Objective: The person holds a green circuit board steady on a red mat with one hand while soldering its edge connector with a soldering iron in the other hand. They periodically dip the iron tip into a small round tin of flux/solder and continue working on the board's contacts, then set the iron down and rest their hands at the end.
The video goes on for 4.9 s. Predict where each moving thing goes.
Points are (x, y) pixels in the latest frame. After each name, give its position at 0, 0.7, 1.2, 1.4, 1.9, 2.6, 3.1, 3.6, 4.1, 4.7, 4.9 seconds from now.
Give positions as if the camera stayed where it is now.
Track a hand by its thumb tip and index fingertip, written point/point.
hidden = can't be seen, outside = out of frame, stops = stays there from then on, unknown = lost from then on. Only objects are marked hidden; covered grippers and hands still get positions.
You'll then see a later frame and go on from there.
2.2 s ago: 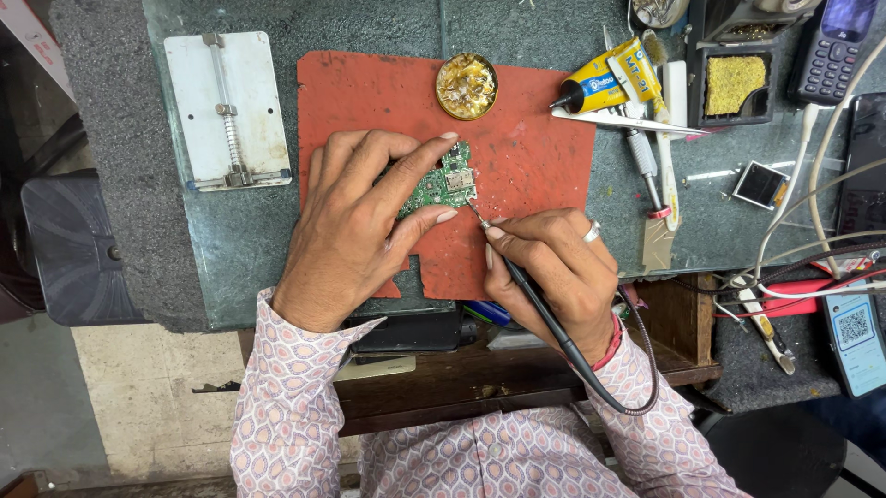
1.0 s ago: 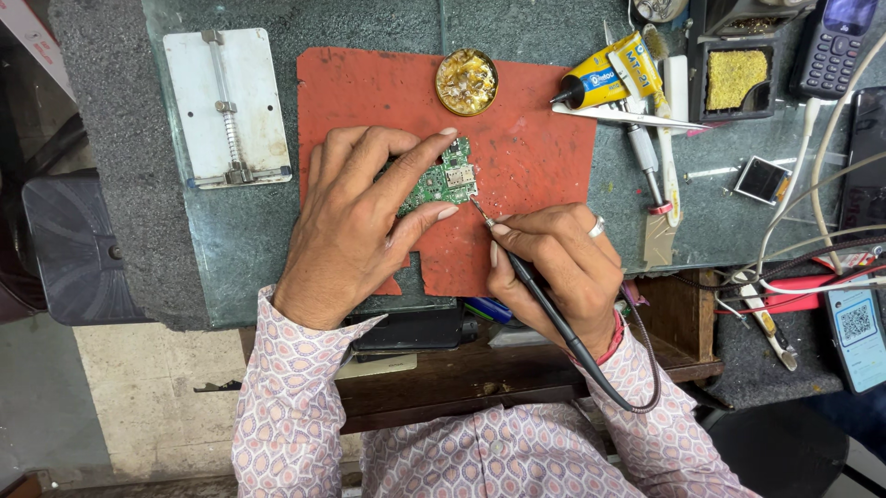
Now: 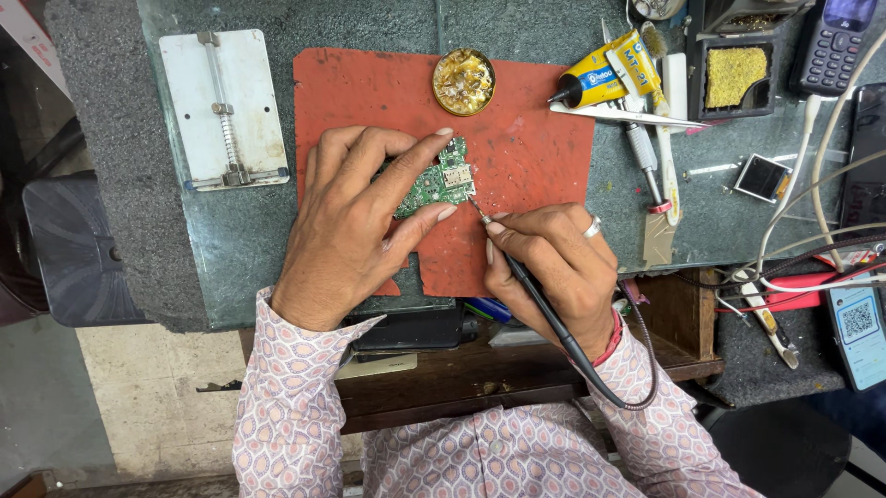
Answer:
green circuit board: (435, 184) (432, 184) (432, 183) (431, 183) (432, 182) (426, 185) (424, 187) (422, 211) (424, 206) stops
black soldering iron: (537, 297) (538, 297) (538, 291) (538, 290) (549, 296) (611, 284) (563, 309) (546, 315) (532, 309) (517, 305) (517, 304)
left hand: (445, 216)/(442, 137) (445, 216)/(442, 134) (447, 216)/(443, 134) (447, 216)/(443, 134) (445, 215)/(442, 132) (440, 206)/(430, 130) (430, 198)/(431, 127) (436, 207)/(423, 150) (440, 198)/(411, 146) stops
right hand: (493, 242)/(497, 232) (495, 242)/(498, 232) (497, 235)/(501, 221) (496, 232)/(499, 218) (511, 240)/(516, 232) (582, 216)/(568, 212) (503, 244)/(521, 239) (492, 245)/(507, 242) (481, 242)/(491, 232) (477, 244)/(483, 231) (477, 244)/(482, 231)

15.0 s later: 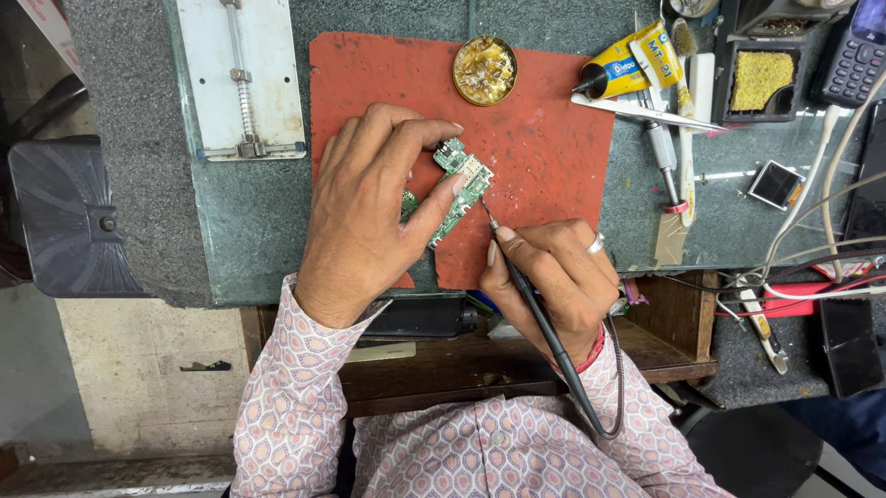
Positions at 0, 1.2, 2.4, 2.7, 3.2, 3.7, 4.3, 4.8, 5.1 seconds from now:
green circuit board: (450, 191) (452, 180) (460, 164) stops
black soldering iron: (536, 307) (658, 245) (611, 268) (612, 269) (613, 270) (614, 270) (610, 270) (610, 272) (614, 277)
left hand: (460, 182)/(449, 131) (438, 225)/(430, 157) (441, 185)/(440, 109) (444, 186)/(443, 114) stops
right hand: (496, 243)/(504, 235) (549, 220)/(551, 205) (520, 225)/(524, 205) (522, 225)/(526, 208) (522, 225)/(527, 207) (524, 225)/(528, 207) (522, 224)/(527, 207) (523, 223)/(527, 208) (525, 226)/(534, 214)

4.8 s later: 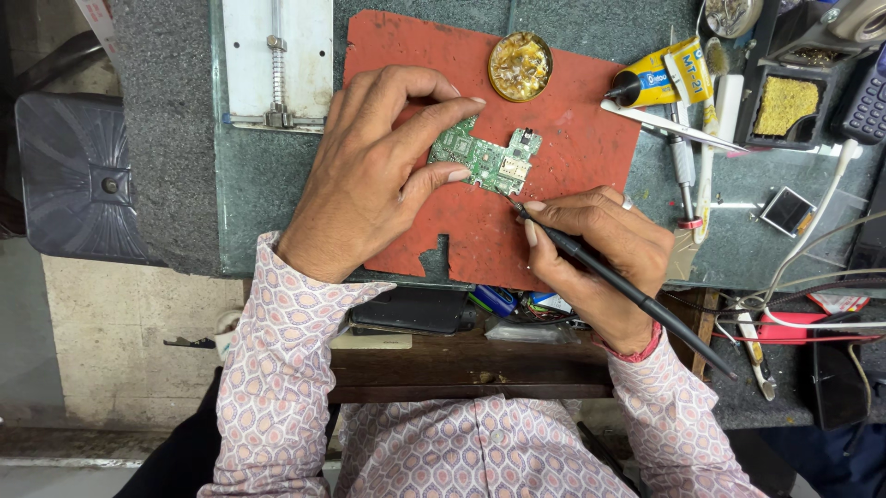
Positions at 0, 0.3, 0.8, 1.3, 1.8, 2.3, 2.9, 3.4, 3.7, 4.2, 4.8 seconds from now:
right hand: (534, 224)/(541, 210) (537, 228)/(547, 217) (534, 222)/(542, 210) (536, 221)/(544, 212) (536, 222)/(543, 210) (537, 221)/(542, 209) (545, 224)/(558, 214) (546, 224)/(554, 213) stops

